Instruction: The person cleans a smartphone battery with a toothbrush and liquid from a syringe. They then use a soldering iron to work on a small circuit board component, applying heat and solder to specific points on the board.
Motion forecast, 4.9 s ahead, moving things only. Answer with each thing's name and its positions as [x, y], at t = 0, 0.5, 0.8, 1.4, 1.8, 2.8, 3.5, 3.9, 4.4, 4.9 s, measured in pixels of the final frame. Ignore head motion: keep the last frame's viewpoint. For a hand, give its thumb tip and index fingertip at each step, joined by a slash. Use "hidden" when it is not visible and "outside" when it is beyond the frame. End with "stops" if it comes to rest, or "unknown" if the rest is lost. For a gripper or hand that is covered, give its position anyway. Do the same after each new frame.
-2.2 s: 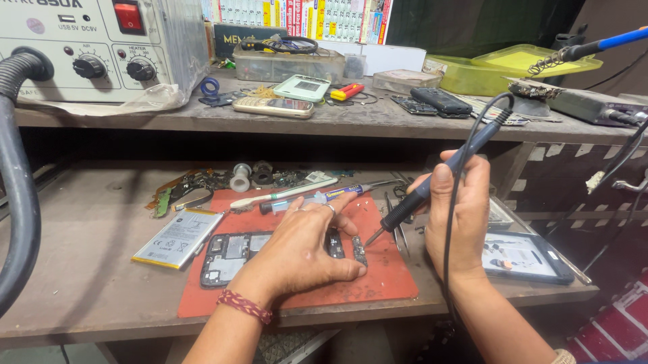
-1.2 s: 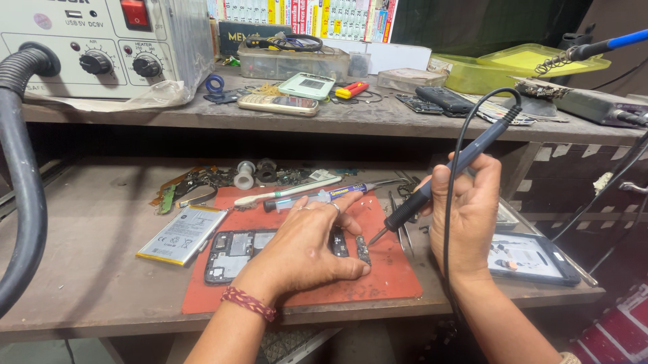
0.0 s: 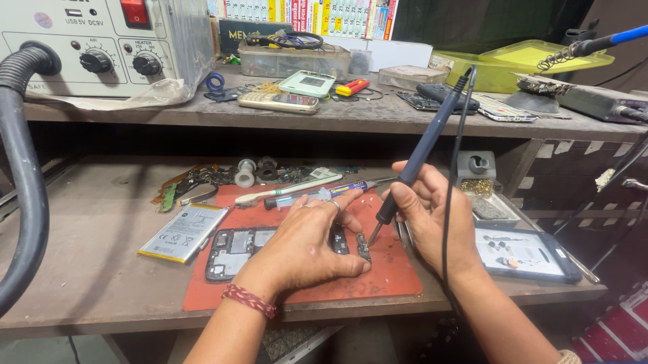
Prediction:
right hand: [394, 187]/[395, 167] [404, 181]/[402, 152] [396, 185]/[396, 156] [393, 188]/[392, 173] [388, 191]/[399, 177] [411, 177]/[417, 139] [405, 182]/[412, 143] [405, 184]/[412, 143] stops

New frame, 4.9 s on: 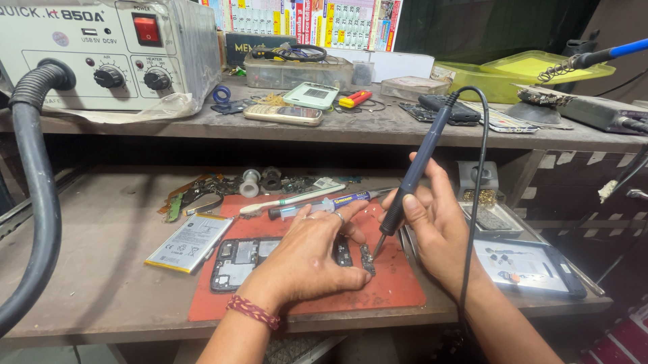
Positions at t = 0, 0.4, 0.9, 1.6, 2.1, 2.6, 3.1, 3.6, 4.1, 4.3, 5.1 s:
dark blue soldering iron: [416, 172] [419, 171] [418, 171] [430, 167] [421, 167] stops
right hand: [406, 198]/[412, 157] [407, 196]/[416, 156] [405, 196]/[413, 155] [415, 190]/[426, 152] [405, 194]/[416, 156] [405, 194]/[417, 155] [404, 195]/[416, 156] [404, 195]/[416, 156] [404, 195]/[416, 157] [403, 195]/[414, 158] [397, 198]/[406, 172]

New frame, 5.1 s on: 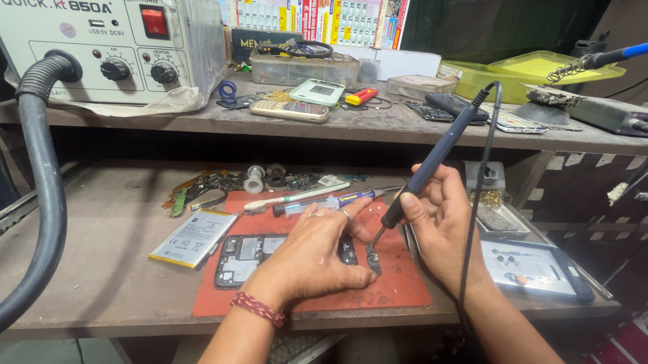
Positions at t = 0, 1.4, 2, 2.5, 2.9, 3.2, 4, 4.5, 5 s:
left hand: [367, 282]/[366, 206] [369, 282]/[364, 203] [370, 280]/[365, 202] [368, 283]/[360, 243] [367, 282]/[365, 203] [367, 282]/[365, 200] [369, 283]/[367, 197] [361, 260]/[370, 196] [359, 272]/[369, 201]

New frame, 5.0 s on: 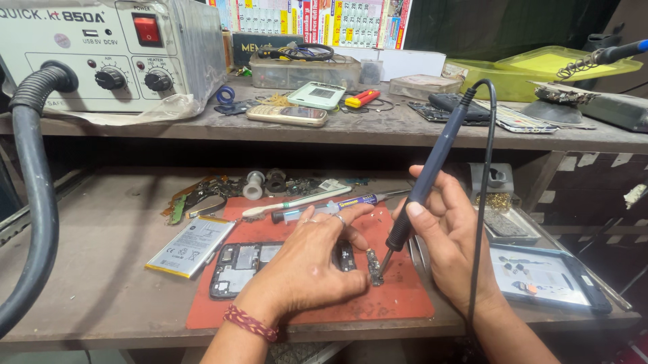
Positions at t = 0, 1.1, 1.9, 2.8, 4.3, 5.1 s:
dark blue soldering iron: [428, 177] [434, 172] [429, 175] [447, 169] [442, 171] [441, 170]
right hand: [412, 205]/[410, 171] [417, 201]/[418, 167] [408, 204]/[415, 170] [419, 199]/[425, 170] [413, 200]/[421, 171] [413, 198]/[420, 170]

